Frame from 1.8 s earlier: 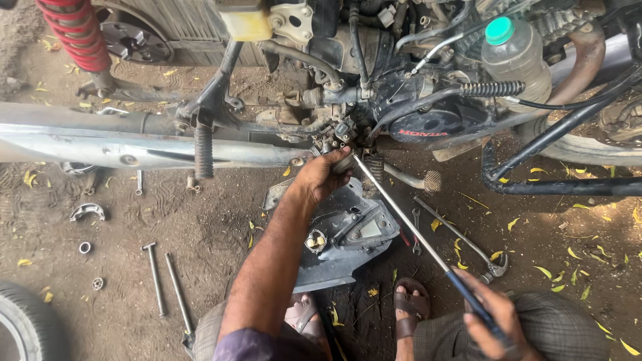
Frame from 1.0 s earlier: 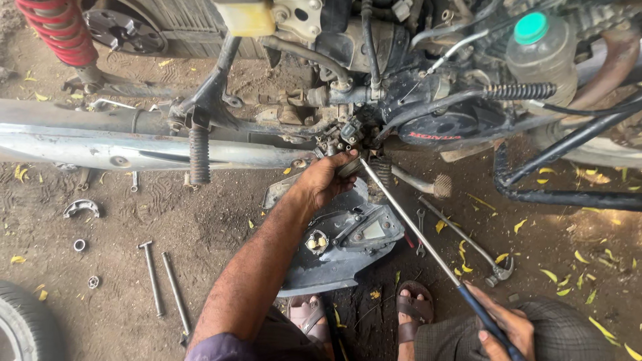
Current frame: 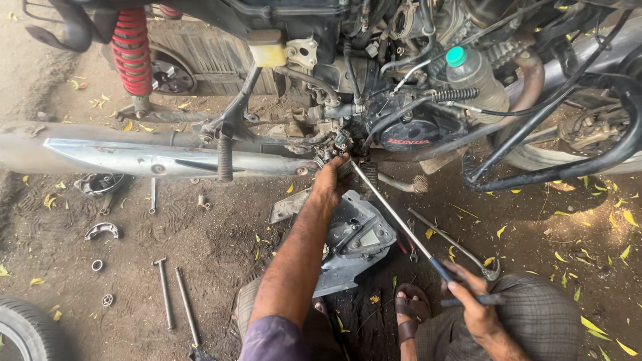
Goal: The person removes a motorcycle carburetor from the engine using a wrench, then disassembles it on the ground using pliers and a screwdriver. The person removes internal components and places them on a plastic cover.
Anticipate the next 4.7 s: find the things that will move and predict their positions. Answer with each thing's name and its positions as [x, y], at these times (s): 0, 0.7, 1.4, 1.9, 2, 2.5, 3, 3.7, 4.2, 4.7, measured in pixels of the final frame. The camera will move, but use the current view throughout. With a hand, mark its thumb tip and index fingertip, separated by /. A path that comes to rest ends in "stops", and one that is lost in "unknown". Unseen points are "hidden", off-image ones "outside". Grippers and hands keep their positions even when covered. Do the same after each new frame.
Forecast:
metal carburetor: [336, 149] [338, 153] [335, 151] [331, 155] [332, 155] [330, 164] [330, 169] [333, 164] [337, 166] [338, 162]
long T-handle wrench with dark grip: [416, 242] [410, 237] [411, 235] [400, 248] [396, 254] [383, 277] [381, 300] [398, 292] [413, 284] [411, 277]
left hand: [345, 157]/[346, 163] [347, 158]/[348, 164] [308, 144]/[327, 151] [312, 142]/[323, 152] [312, 144]/[323, 153] [315, 152]/[324, 164] [315, 159]/[322, 167] [317, 156]/[330, 164] [320, 156]/[333, 167] [322, 155]/[335, 165]
right hand: [456, 286]/[446, 268] [476, 306]/[463, 286] [460, 274]/[449, 283] [445, 301]/[430, 280] [427, 298]/[426, 282] [397, 304]/[400, 305] [397, 316]/[409, 325] [401, 320]/[415, 325] [397, 325]/[408, 321] [406, 331]/[413, 316]

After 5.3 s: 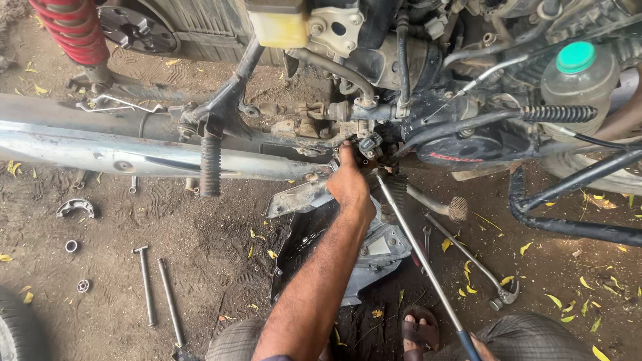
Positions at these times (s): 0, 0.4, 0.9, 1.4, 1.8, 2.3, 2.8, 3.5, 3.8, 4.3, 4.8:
metal carburetor: [365, 152] [365, 146] [355, 129] [339, 119] [334, 194] [297, 254] [306, 245] [329, 232] [355, 240] [360, 250] [380, 256]
long T-handle wrench with dark grip: [429, 273] [431, 274] [434, 271] [466, 255] [462, 267] [440, 263] stops
red-handled pliers: [417, 257] [417, 257] [417, 257] [417, 257] [417, 257] [417, 257] [417, 257] [432, 268] [403, 342] [394, 345] [406, 344]
left hand: [345, 144]/[362, 159] [345, 137]/[358, 158] [334, 125]/[345, 136] [313, 116]/[323, 122] [308, 177]/[332, 173] [263, 231]/[289, 225] [271, 233]/[297, 228] [308, 212]/[321, 207] [353, 231]/[327, 220] [369, 247]/[333, 231] [394, 258]/[350, 233]
right hand: [454, 348]/[454, 324] [465, 344]/[463, 315] [449, 317]/[457, 295] [466, 322]/[458, 304] [441, 290]/[436, 281] [402, 262]/[394, 267] [403, 229]/[417, 211] [427, 248]/[424, 252] [404, 326]/[391, 311] [406, 319]/[396, 307] [407, 327]/[405, 313]

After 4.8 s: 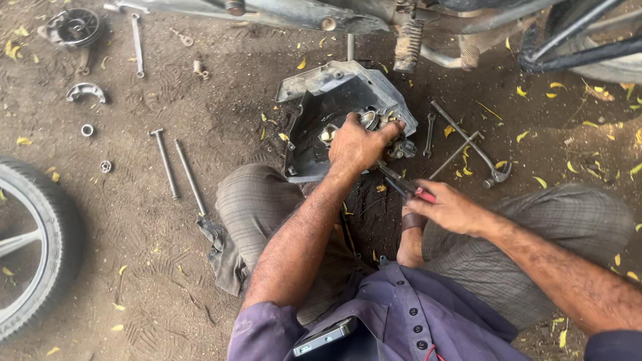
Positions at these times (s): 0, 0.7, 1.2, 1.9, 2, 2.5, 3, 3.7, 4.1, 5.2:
metal carburetor: [386, 134] [384, 137] [389, 136] [387, 133] [381, 126] [369, 118] [374, 121] [370, 116] [372, 122] [372, 128]
red-handled pliers: [409, 188] [407, 188] [419, 187] [411, 196] [408, 198] [402, 188] [406, 186] [421, 186] [474, 184] [412, 196]
left hand: [400, 127]/[358, 119] [398, 124]/[356, 126] [400, 128]/[357, 125] [382, 121]/[381, 107] [363, 105]/[380, 109] [333, 106]/[372, 99] [339, 109]/[374, 100] [358, 113]/[358, 100] [352, 118]/[367, 107] [348, 114]/[368, 106]
right hand: [407, 205]/[405, 198] [411, 204]/[401, 190] [418, 196]/[423, 200] [422, 202]/[416, 213] [424, 204]/[404, 211] [403, 197]/[373, 205] [404, 198]/[379, 208] [412, 208]/[412, 191] [425, 188]/[425, 181] [397, 202]/[387, 204]

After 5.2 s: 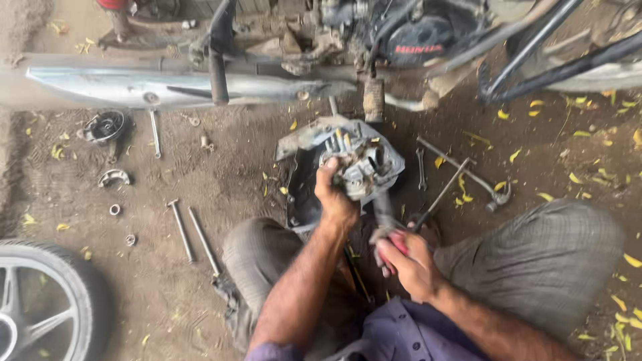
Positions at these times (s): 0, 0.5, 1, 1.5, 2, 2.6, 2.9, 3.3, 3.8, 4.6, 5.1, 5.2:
metal carburetor: [354, 168] [359, 167] [371, 173] [374, 171] [376, 170] [374, 175] [369, 170] [374, 168] [363, 158] [347, 163] [328, 150] [322, 149]
red-handled pliers: [389, 231] [402, 220] [393, 210] [390, 218] [391, 218] [387, 223] [382, 232] [379, 193] [383, 164] [400, 183] [416, 195] [399, 192]
left hand: [330, 159]/[349, 150] [337, 146]/[355, 149] [352, 154]/[363, 163] [353, 154]/[361, 161] [356, 157]/[370, 165] [352, 147]/[368, 155] [349, 147]/[365, 156] [353, 147]/[357, 153] [332, 155]/[337, 141] [332, 157]/[336, 150] [312, 139]/[314, 135] [306, 141]/[311, 135]
right hand: [386, 235]/[378, 239] [406, 227]/[410, 207] [404, 215]/[405, 202] [396, 220]/[400, 207] [403, 222]/[408, 212] [406, 221]/[408, 207] [405, 224]/[403, 207] [382, 200]/[392, 171] [378, 183]/[389, 152] [391, 186]/[397, 187] [432, 192]/[426, 201] [423, 199]/[425, 203]

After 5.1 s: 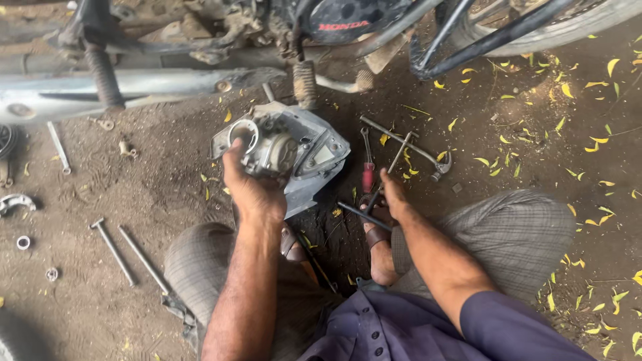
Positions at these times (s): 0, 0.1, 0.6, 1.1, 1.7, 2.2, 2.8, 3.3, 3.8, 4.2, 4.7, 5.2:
metal carburetor: [261, 150] [254, 150] [167, 170] [112, 212] [192, 178] [204, 169] [261, 153] [274, 147] [269, 149] [264, 149] [246, 156] [249, 144]
red-handled pliers: [367, 176] [351, 179] stops
green-handled screwdriver with yellow shaft: [317, 263] [317, 263] [317, 263] [317, 263] [327, 267] [340, 233] [393, 143] [322, 220] [271, 256] [307, 223] [318, 216] [319, 215]
left hand: [237, 142]/[244, 134] [231, 146]/[241, 135] [132, 185]/[153, 160] [73, 232]/[91, 202] [160, 188]/[178, 169] [174, 175]/[191, 159] [231, 150]/[249, 138] [240, 149]/[261, 131] [239, 153]/[259, 140] [238, 155]/[249, 144] [226, 163]/[223, 153] [234, 156]/[228, 146]
right hand: [383, 169]/[379, 178] [376, 177]/[379, 181] [376, 192]/[379, 193] [379, 199]/[383, 199] [319, 251]/[321, 249] [328, 226]/[330, 224] [442, 118]/[434, 110] [400, 167]/[411, 155] [383, 183]/[397, 170] [399, 170]/[440, 144] [414, 163]/[413, 156] [418, 168]/[416, 164]

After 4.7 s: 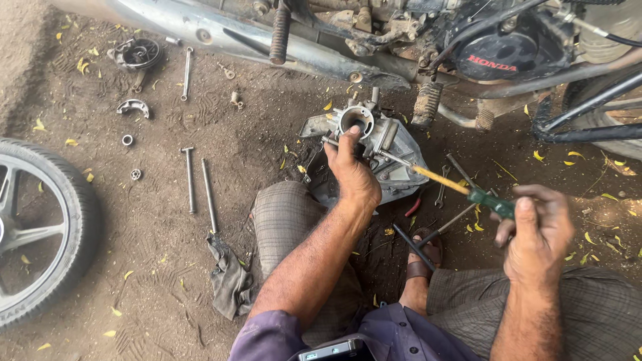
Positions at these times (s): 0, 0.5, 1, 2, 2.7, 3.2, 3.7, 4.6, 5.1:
metal carburetor: [363, 133] [370, 124] [369, 127] [384, 137] [387, 139] [433, 170] [433, 90] [414, 83] [417, 88]
green-handled screwdriver with yellow shaft: [461, 190] [460, 190] [457, 196] [419, 236] [414, 243] [474, 165] [475, 82] [449, 124] [445, 166]
left hand: [350, 131]/[341, 123] [359, 127]/[347, 120] [358, 132]/[346, 121] [376, 143]/[367, 119] [372, 142]/[374, 120] [409, 153]/[430, 150] [401, 75]/[417, 74] [404, 56]/[397, 70] [407, 59]/[405, 68]
right hand: [518, 200]/[519, 193] [517, 207]/[515, 203] [504, 209]/[496, 201] [440, 248]/[426, 247] [434, 256]/[409, 245] [436, 201]/[446, 183] [432, 114]/[444, 92] [446, 150]/[449, 137] [450, 184]/[451, 170]

